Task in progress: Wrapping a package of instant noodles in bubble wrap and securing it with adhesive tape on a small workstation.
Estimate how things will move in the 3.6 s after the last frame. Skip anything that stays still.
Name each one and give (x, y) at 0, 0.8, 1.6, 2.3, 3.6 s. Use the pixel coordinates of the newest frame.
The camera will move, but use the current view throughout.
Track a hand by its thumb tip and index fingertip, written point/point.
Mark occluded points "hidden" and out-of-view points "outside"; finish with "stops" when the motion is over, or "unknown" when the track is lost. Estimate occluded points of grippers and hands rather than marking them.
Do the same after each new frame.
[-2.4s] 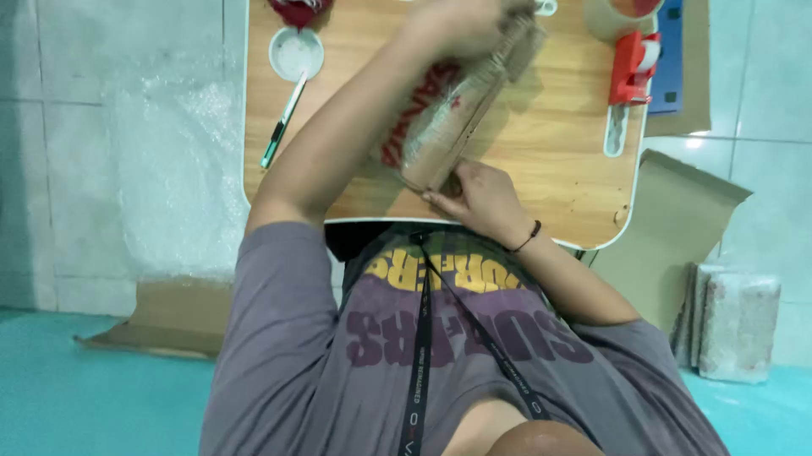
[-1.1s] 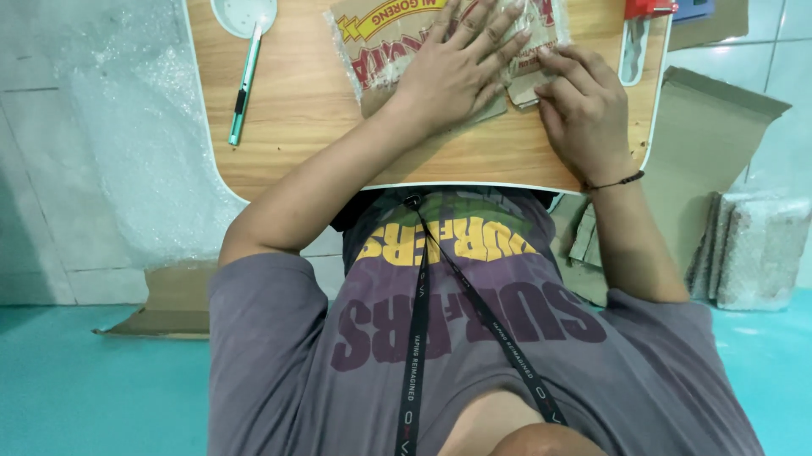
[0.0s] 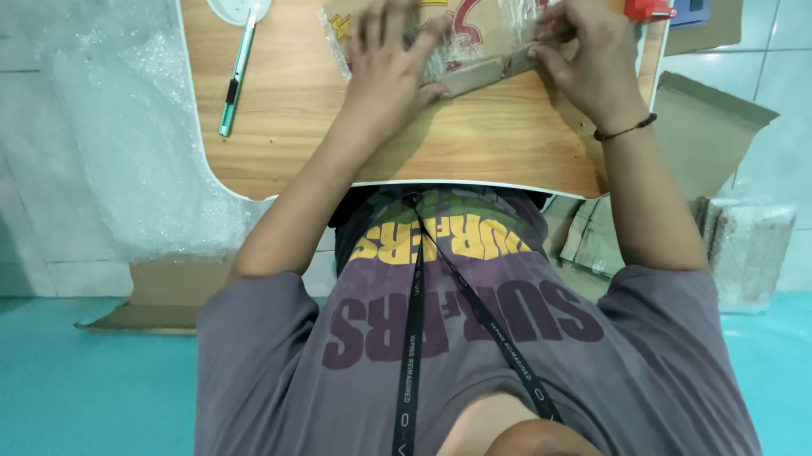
cardboard-wrapped Sakura noodle package: (447, 35) (454, 34) (459, 39) (446, 70) (452, 63)
left hand: (450, 93)/(444, 15) (443, 80)/outside (411, 22)/outside (442, 83)/(430, 10) (441, 68)/(389, 18)
right hand: (531, 47)/(543, 27) (525, 41)/(549, 27) (451, 96)/outside (478, 151)/(486, 128) (476, 54)/(492, 9)

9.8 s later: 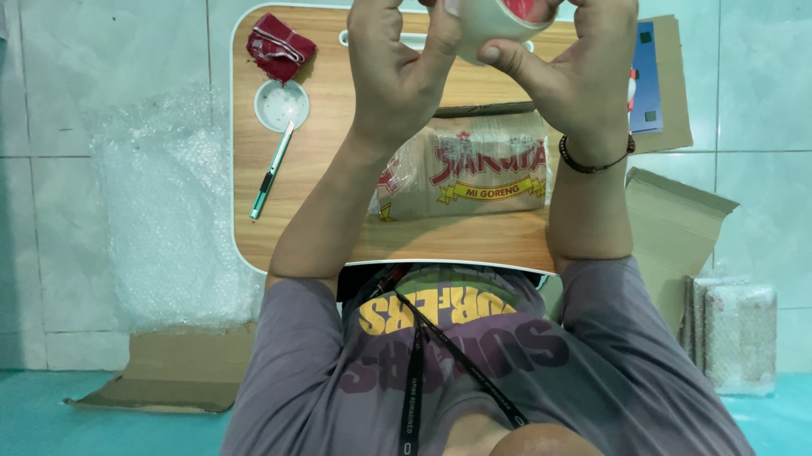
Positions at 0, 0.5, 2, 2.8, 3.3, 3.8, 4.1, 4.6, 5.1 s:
clear tape roll with red core: (504, 23) (509, 41) (519, 33) (485, 50) (492, 48) (500, 44) (499, 50) (470, 46) (483, 56)
right hand: (478, 48)/(533, 11) (498, 47)/(541, 43) outside (469, 62)/(463, 4) (467, 34)/(464, 18) (487, 5)/(478, 13) (494, 12)/(477, 13) unknown

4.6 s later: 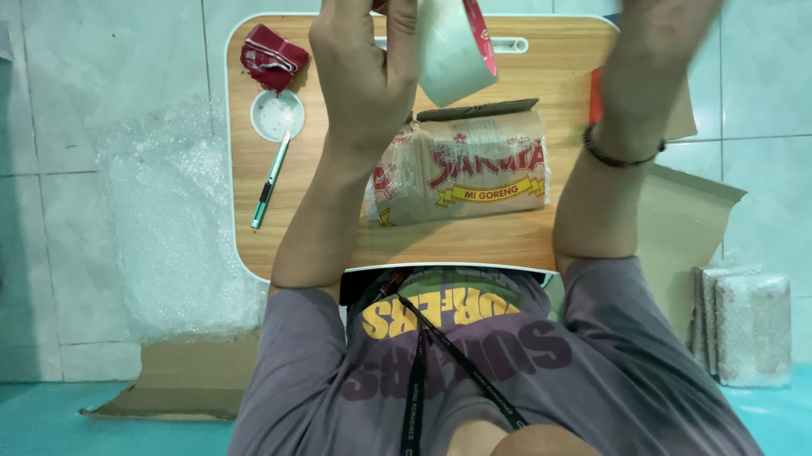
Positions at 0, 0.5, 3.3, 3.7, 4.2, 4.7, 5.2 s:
clear tape roll with red core: (455, 48) (468, 58) (428, 121) (453, 157) (474, 207) (518, 201) (539, 172)
left hand: outside/(401, 1) outside/(431, 1) (462, 52)/(448, 58) (443, 30)/(403, 72) (492, 91)/(483, 95) (355, 128)/(338, 101) (264, 203)/(261, 195)

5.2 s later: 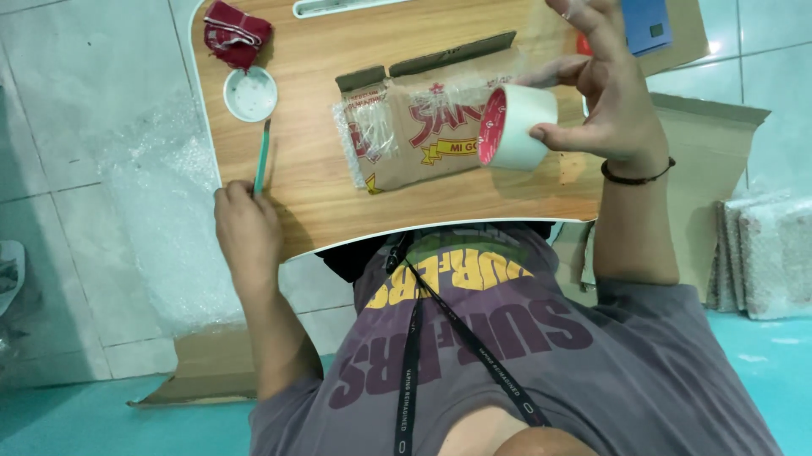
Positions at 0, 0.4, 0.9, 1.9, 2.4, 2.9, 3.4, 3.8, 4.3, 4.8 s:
clear tape roll with red core: (518, 127) (502, 133) (502, 132) (499, 125) (502, 120) (504, 118) (505, 117) (514, 117) (551, 114) (590, 127)
green utility knife: (263, 167) (401, 130) (461, 109) (476, 109) (478, 102) (478, 100) (478, 97) (381, 79) (268, 144) (278, 151)
left hand: (255, 198)/(251, 191) (377, 143)/(364, 129) (474, 138)/(455, 94) (465, 111)/(449, 138) (492, 99)/(453, 128) (491, 93)/(458, 124) (488, 91)/(463, 127) (383, 97)/(379, 113) (258, 167)/(253, 151) (277, 163)/(265, 156)
right hand: (528, 134)/(558, 12) (510, 136)/(516, 17) (506, 135)/(514, 11) (500, 119)/(502, 13) (499, 114)/(492, 8) (497, 109)/(490, 9) (491, 105)/(486, 8) (517, 115)/outside (553, 119)/outside (565, 117)/(580, 16)

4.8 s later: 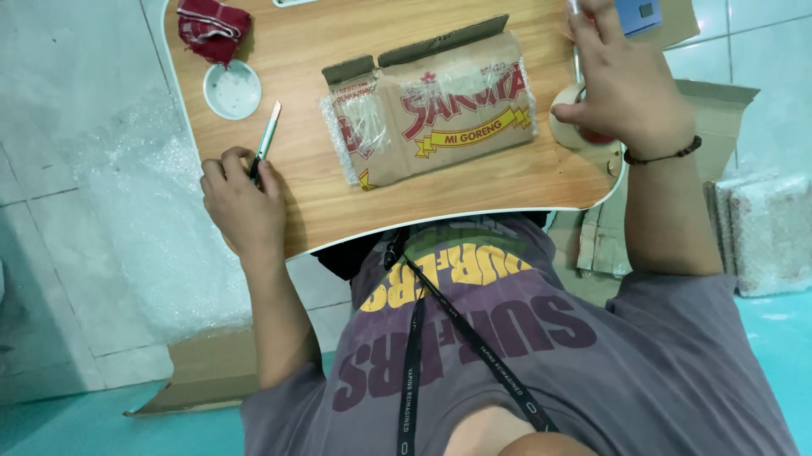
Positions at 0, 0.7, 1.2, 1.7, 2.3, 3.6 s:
strip of clear tape: hidden (503, 58) (461, 106) (460, 118) (444, 113) (369, 102)
left hand: (261, 164)/(248, 157) (379, 132)/(381, 102) (454, 94)/(463, 77) (461, 87)/(453, 102) (441, 112)/(433, 100) (342, 86)/(352, 77)
right hand: (556, 106)/(568, 2) (505, 141)/(502, 75) (481, 183)/(462, 130) (470, 186)/(456, 153) (467, 150)/(465, 142) (399, 100)/(413, 82)

